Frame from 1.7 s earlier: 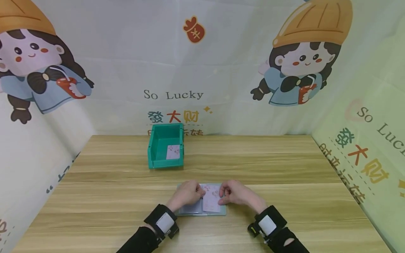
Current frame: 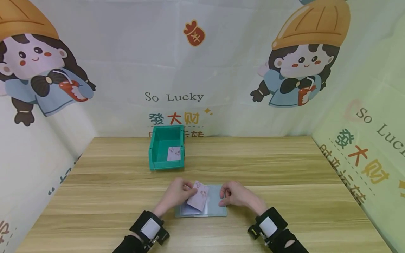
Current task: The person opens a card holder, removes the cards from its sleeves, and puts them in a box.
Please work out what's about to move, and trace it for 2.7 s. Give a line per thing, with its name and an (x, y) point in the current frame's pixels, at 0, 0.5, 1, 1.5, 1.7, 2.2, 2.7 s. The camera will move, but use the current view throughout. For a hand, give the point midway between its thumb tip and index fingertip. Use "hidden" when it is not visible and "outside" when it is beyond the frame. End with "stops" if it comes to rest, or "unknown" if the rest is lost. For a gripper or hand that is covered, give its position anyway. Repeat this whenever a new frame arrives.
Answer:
pink patterned card: (198, 196) (186, 176) (173, 154) (172, 147) (173, 149) (174, 152) hidden
left hand: (192, 186) (178, 168) (165, 150) (165, 144) (165, 146) (167, 150) unknown

